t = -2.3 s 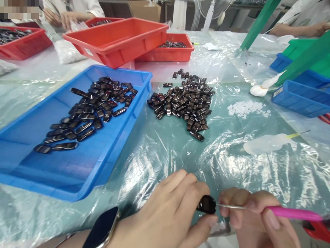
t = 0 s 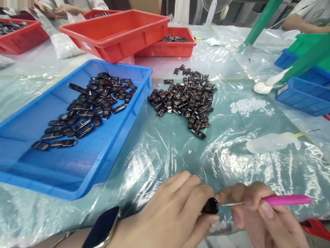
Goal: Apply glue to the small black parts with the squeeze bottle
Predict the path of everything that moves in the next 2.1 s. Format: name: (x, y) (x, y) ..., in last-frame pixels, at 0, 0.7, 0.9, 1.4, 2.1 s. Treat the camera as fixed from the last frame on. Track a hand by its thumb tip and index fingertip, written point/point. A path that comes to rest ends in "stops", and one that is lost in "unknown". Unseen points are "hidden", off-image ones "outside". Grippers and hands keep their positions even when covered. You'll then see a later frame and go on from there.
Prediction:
pink-handled needle tool: (276, 200) (306, 204) (242, 193) (210, 188) (210, 188)
small glossy black part: (209, 206) (203, 188) (199, 177) (196, 175) (187, 164)
left hand: (215, 210)/(211, 207) (206, 198)/(212, 188) (203, 182)/(212, 179) (204, 167)/(209, 174) (184, 164)/(189, 152)
right hand: (259, 197)/(249, 212) (264, 187)/(255, 181) (234, 183)/(218, 167) (217, 165)/(207, 154) (209, 163)/(205, 170)

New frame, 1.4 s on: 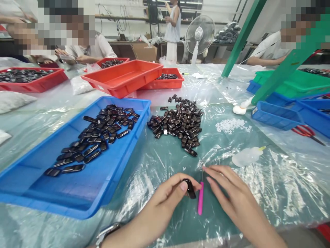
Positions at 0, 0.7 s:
small glossy black part: (189, 188) (183, 180)
left hand: (194, 180)/(201, 187) (181, 180)/(183, 169)
right hand: (210, 180)/(201, 171) (200, 177)/(197, 184)

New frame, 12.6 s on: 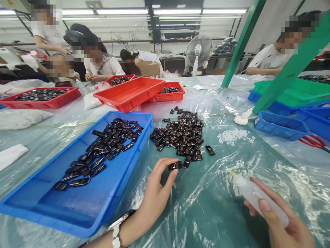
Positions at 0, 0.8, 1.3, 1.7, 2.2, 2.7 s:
translucent glue squeeze bottle: (259, 199) (234, 160) stops
small glossy black part: (175, 165) (180, 172) (194, 188) (203, 201) (208, 208) hidden
left hand: (175, 168)/(179, 162) (180, 174)/(183, 166) (189, 193)/(198, 184) (195, 202)/(207, 194) (199, 211)/(211, 207) (140, 167)/(129, 152)
right hand: (255, 194)/(250, 182) (227, 143)/(226, 140) (246, 141)/(248, 142) unknown

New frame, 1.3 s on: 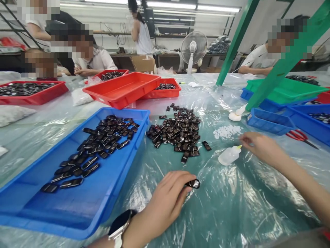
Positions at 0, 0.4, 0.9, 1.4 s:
small glossy black part: (193, 184) (202, 195) (208, 202) hidden
left hand: (188, 189)/(197, 180) (195, 197)/(206, 189) (200, 205)/(210, 201) (138, 165)/(125, 150)

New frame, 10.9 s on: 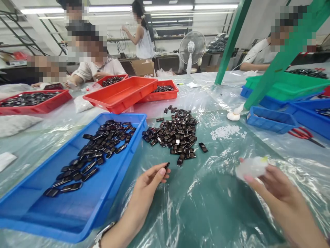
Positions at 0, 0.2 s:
translucent glue squeeze bottle: (252, 168) (234, 164)
small glossy black part: (167, 167) (171, 172)
left hand: (165, 166)/(169, 165) (171, 172)/(173, 168)
right hand: (239, 173)/(242, 163) (228, 169)/(236, 161)

